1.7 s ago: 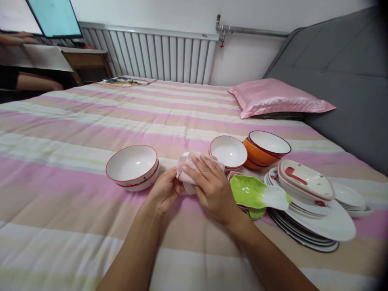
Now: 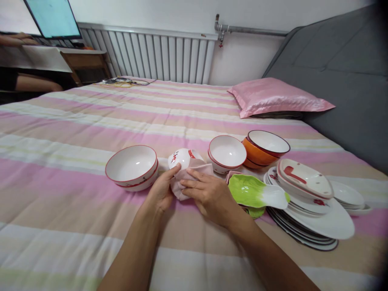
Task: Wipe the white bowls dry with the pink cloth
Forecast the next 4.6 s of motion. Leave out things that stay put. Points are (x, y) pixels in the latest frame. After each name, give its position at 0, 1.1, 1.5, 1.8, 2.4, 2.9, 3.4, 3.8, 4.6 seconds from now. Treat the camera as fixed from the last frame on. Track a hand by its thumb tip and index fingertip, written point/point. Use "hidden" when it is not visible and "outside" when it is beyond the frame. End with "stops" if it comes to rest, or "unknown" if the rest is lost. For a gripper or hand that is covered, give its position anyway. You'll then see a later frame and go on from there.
white bowl with red floral pattern: (186, 164) (186, 172) (186, 174) (187, 175) (186, 171) (183, 167) (183, 169) (189, 169) (185, 172)
pink cloth: (189, 180) (193, 188) (198, 192) (201, 193) (198, 187) (193, 181) (192, 183) (194, 180) (188, 189)
left hand: (184, 167)/(189, 166) (178, 163)/(189, 162) (176, 163)/(183, 161) (178, 164)/(182, 160) (196, 175)/(197, 167) (188, 165)/(193, 164) (182, 161)/(190, 165) (187, 166)/(192, 163) (180, 162)/(190, 160)
right hand: (193, 193)/(181, 194) (205, 200)/(186, 202) (212, 201)/(192, 205) (215, 201)/(198, 207) (212, 195)/(192, 199) (209, 188)/(193, 190) (211, 193)/(193, 191) (206, 189)/(189, 184) (206, 198)/(186, 197)

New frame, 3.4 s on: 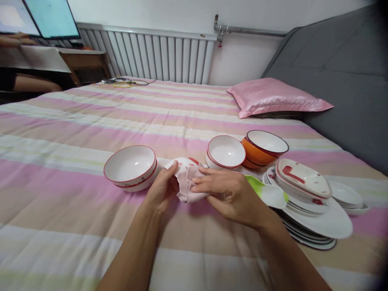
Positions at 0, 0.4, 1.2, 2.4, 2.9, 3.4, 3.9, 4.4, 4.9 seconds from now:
pink cloth: (190, 183) (192, 180) (187, 189) (188, 187) (188, 186) (189, 193) (194, 196) (192, 186) (187, 173)
left hand: (180, 161)/(188, 166) (185, 166)/(190, 163) (178, 162)/(188, 160) (184, 166)/(190, 169) (180, 164)/(191, 165) (177, 163)/(188, 162) (174, 162)/(181, 163) (187, 168)/(191, 175) (174, 159)/(186, 161)
right hand: (210, 193)/(191, 191) (204, 189)/(188, 184) (204, 198)/(184, 197) (205, 197)/(185, 198) (203, 197)/(184, 193) (208, 201)/(185, 200) (212, 205)/(190, 205) (209, 196)/(189, 194) (196, 188)/(182, 180)

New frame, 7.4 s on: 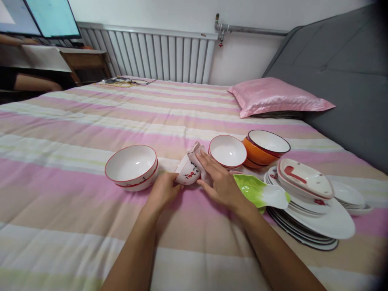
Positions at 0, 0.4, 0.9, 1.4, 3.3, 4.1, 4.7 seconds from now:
white bowl with red floral pattern: (190, 168) (189, 167) (188, 167) (190, 169) (203, 179) (197, 260) (209, 259)
pink cloth: (199, 159) (201, 159) (197, 159) (190, 164) (216, 183) (210, 265) (206, 256)
left hand: (183, 186)/(190, 182) (189, 183)/(191, 183) (193, 178)/(191, 179) (191, 178)/(189, 178) (201, 179)/(198, 173) outside/(177, 238) (191, 263)/(195, 226)
right hand: (200, 179)/(197, 153) (201, 178)/(200, 152) (200, 181)/(194, 155) (204, 186)/(183, 170) (198, 201)/(194, 197) outside/(170, 277) outside/(192, 254)

